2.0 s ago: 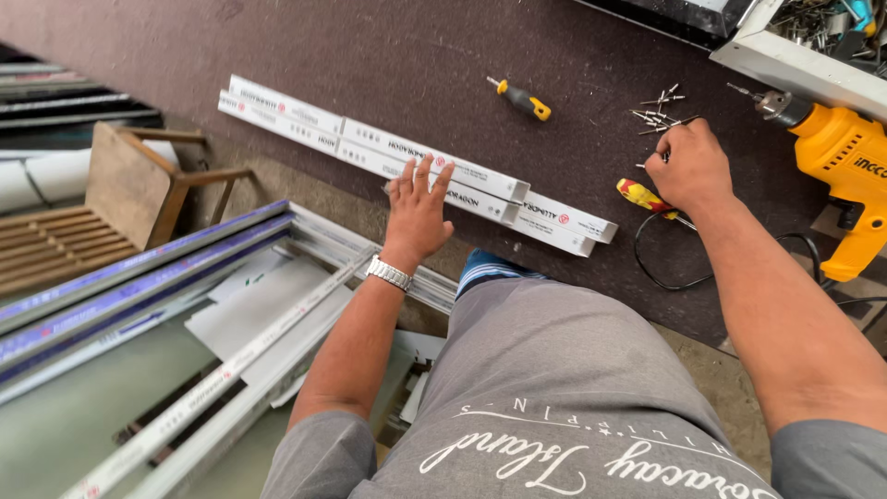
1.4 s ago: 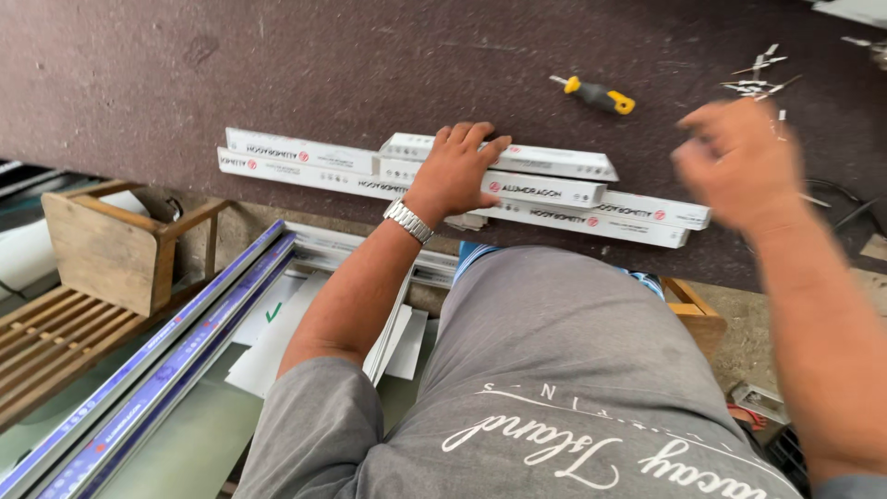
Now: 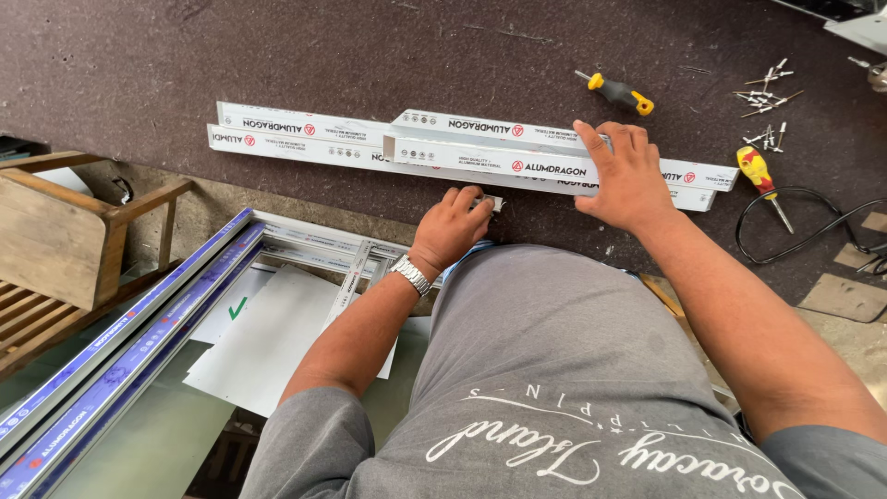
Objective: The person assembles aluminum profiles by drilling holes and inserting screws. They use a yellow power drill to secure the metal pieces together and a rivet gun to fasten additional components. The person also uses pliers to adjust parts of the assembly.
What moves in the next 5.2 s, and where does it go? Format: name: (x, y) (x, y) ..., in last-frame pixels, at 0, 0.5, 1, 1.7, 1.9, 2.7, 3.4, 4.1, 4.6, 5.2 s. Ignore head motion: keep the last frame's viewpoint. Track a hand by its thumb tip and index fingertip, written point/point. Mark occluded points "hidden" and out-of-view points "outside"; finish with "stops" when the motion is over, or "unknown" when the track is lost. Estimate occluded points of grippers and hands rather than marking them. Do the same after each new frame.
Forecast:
long aluminum profile: (474, 147) (474, 147) (474, 147) (474, 147) (474, 147) (474, 147) (474, 147) (458, 175) (497, 178) (490, 135)
short aluminum profile: (496, 161) (507, 161) (519, 160) (510, 183) (522, 185) (526, 192) (528, 151) (385, 42) (375, 16) (375, 16)
short aluminum profile: (499, 130) (515, 131) (534, 124) (530, 155) (542, 156) (552, 160) (545, 128) (430, 63) stops
small metal corner bracket: (492, 202) (500, 145) (502, 124) (504, 96) (499, 75) (482, 5) stops
left hand: (485, 222)/(490, 202) (510, 157)/(508, 147) (506, 156)/(507, 135) (519, 86)/(521, 84) (539, 24)/outside (548, 55)/(566, 42) (521, 169)/(525, 120) (397, 68)/(386, 8) (507, 176)/(495, 153) (488, 156)/(493, 122)
right hand: (582, 202)/(580, 125) (581, 206)/(585, 130) (588, 200)/(604, 135) (586, 220)/(599, 158) (644, 215)/(680, 168) (627, 184)/(632, 169) (614, 175)/(628, 135) (659, 218)/(662, 204) (689, 230)/(722, 208) (687, 185)/(698, 170)

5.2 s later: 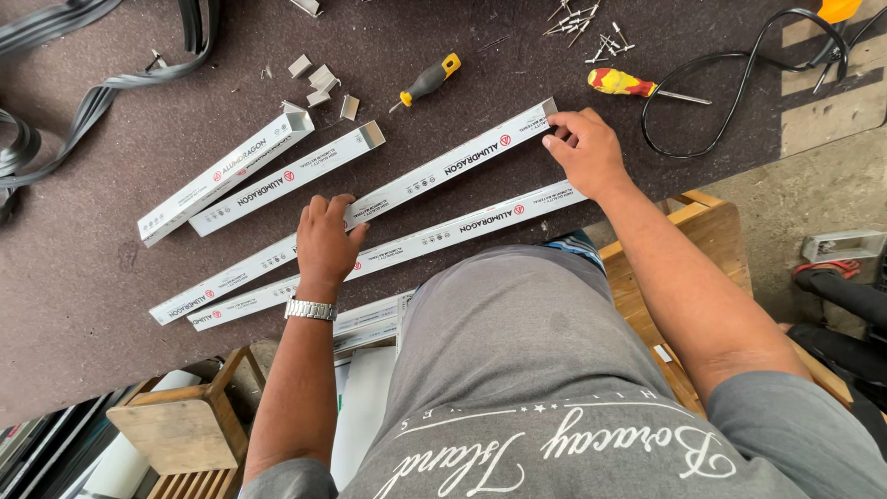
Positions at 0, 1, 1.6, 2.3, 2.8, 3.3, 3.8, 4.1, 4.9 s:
yellow power drill: (838, 10) (838, 10) (838, 10) (828, 1) (833, 3) (793, 20) (642, 131) (602, 137) (576, 139)
long aluminum profile: (363, 208) (375, 202) (376, 210) (381, 208) (379, 206) (371, 218) (368, 214) (370, 212) (374, 207)
small metal corner bracket: hidden (575, 131) (542, 182) stops
left hand: (366, 229)/(351, 203) (530, 179)/(537, 167) (535, 179)/(533, 153) (540, 164)/(525, 135) (537, 158)/(523, 133) (539, 159)/(517, 136) (552, 155)/(525, 136) stops
right hand: (547, 143)/(549, 123) (579, 127)/(582, 120) (808, 24)/outside (784, 53)/(794, 9) (791, 65)/(770, 32) (756, 77)/(779, 8) (683, 235)/(685, 159) (647, 242)/(654, 170) (634, 241)/(644, 170)

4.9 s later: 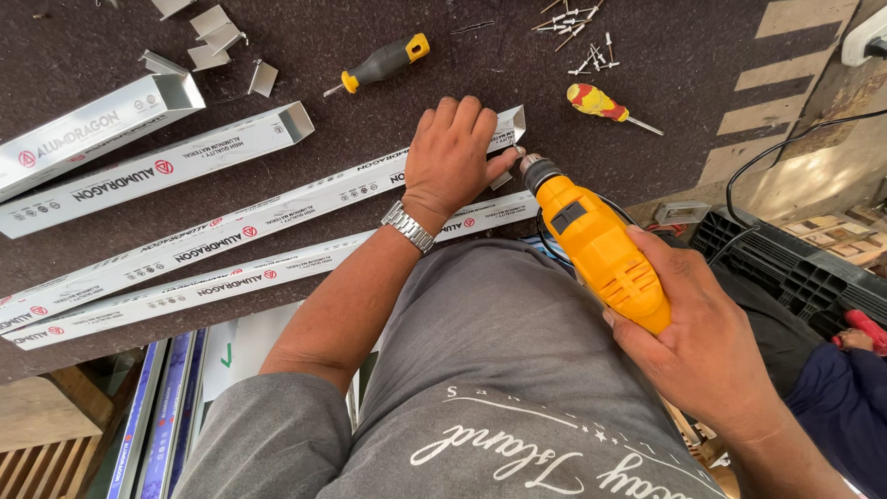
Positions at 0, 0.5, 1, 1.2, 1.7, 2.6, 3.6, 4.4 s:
yellow power drill: (596, 244) (586, 235) (590, 223) (588, 220) (576, 220) (587, 222) stops
right hand: (614, 316)/(639, 231) (603, 309)/(628, 215) (610, 293)/(635, 200) (608, 292)/(634, 203) (607, 292)/(620, 196) (622, 294)/(647, 202) (619, 299)/(640, 199) (615, 297)/(639, 200)

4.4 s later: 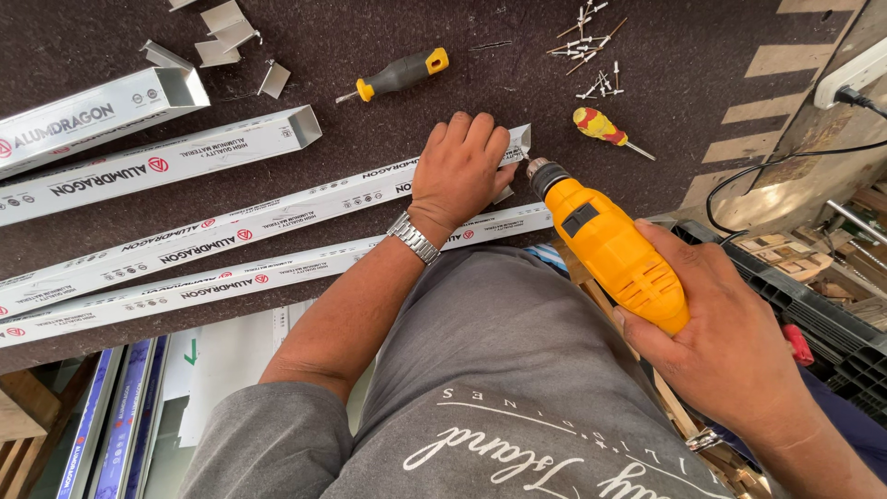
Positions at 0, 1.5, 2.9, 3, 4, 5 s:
yellow power drill: (611, 247) (600, 241) (694, 243) (694, 243) (779, 215) (796, 194)
long aluminum profile: (277, 218) (276, 220) (295, 221) (292, 228) (430, 188) (430, 188)
small metal corner bracket: (503, 194) (503, 194) (503, 194) (503, 194) (583, 160) (671, 65)
left hand: (510, 168)/(496, 147) (512, 166)/(497, 142) (527, 157)/(513, 116) (511, 157)/(519, 106) (584, 170)/(577, 161) (667, 65)/(673, 52)
right hand: (621, 318)/(649, 224) (620, 324)/(634, 222) (700, 310)/(736, 229) (702, 310)/(739, 231) (779, 266)/(807, 209) (792, 247)/(832, 186)

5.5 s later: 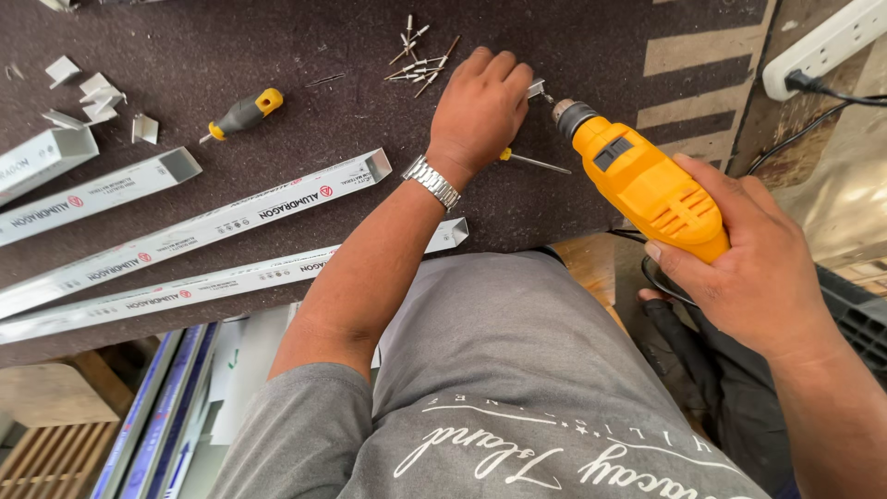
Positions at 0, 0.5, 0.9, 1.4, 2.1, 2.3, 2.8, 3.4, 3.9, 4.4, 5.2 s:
yellow power drill: (643, 183) (635, 170) (625, 147) (619, 157) (611, 158) (608, 162) (603, 161) (687, 186) (627, 170) (616, 162) (600, 152)
small metal corner bracket: (535, 89) (540, 85) (543, 83) (546, 82) (547, 82) (546, 83) (547, 86) (533, 66) (535, 72) (534, 69) (535, 64)
left hand: (521, 95)/(520, 85) (523, 94)/(527, 82) (524, 93)/(529, 81) (528, 91)/(533, 81) (527, 89)/(532, 80) (520, 88)/(530, 79) (526, 89)/(537, 77) (525, 101)/(517, 64) (523, 84)/(534, 53) stops
right hand: (653, 250)/(683, 163) (653, 239)/(674, 141) (656, 216)/(658, 114) (643, 238)/(649, 125) (637, 244)/(632, 126) (634, 249)/(626, 133) (642, 244)/(614, 140) (698, 263)/(742, 161) (637, 245)/(671, 141) (627, 236)/(652, 132) (621, 226)/(630, 116)

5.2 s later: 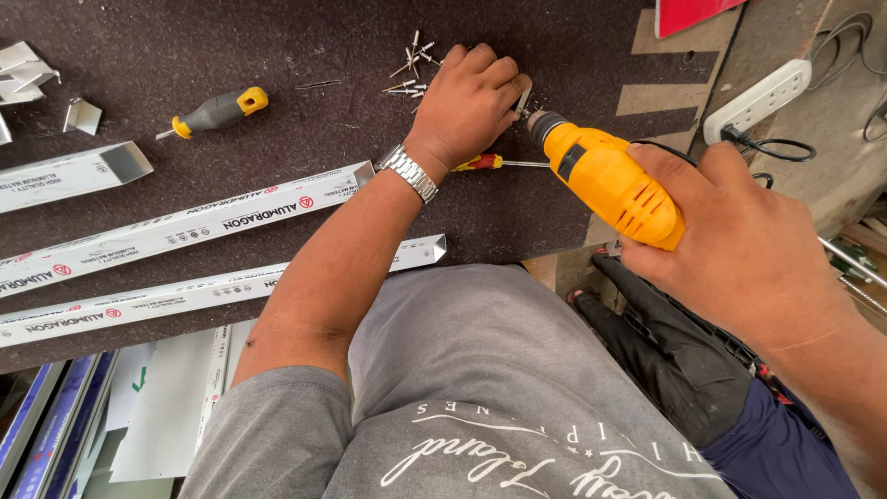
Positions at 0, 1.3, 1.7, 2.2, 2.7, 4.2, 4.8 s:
yellow power drill: (610, 182) (612, 185) (618, 188) (641, 231) (432, 245) (471, 223) (471, 223)
long aluminum profile: (183, 227) (183, 227) (183, 227) (183, 227) (68, 244) (155, 213) (156, 170)
small metal corner bracket: (523, 97) (525, 101) (521, 104) (427, 70) (309, 178) (326, 170) (329, 162)
left hand: (514, 112)/(523, 80) (515, 117)/(526, 83) (511, 114)/(523, 85) (417, 92)/(428, 61) (302, 169)/(311, 162) (301, 193)/(332, 168) (307, 186)/(326, 167)
right hand: (629, 249)/(640, 150) (633, 264)/(632, 158) (643, 262)/(644, 158) (634, 298)/(667, 220) (447, 288)/(459, 245) (430, 242)/(444, 208) (342, 179)/(337, 152)

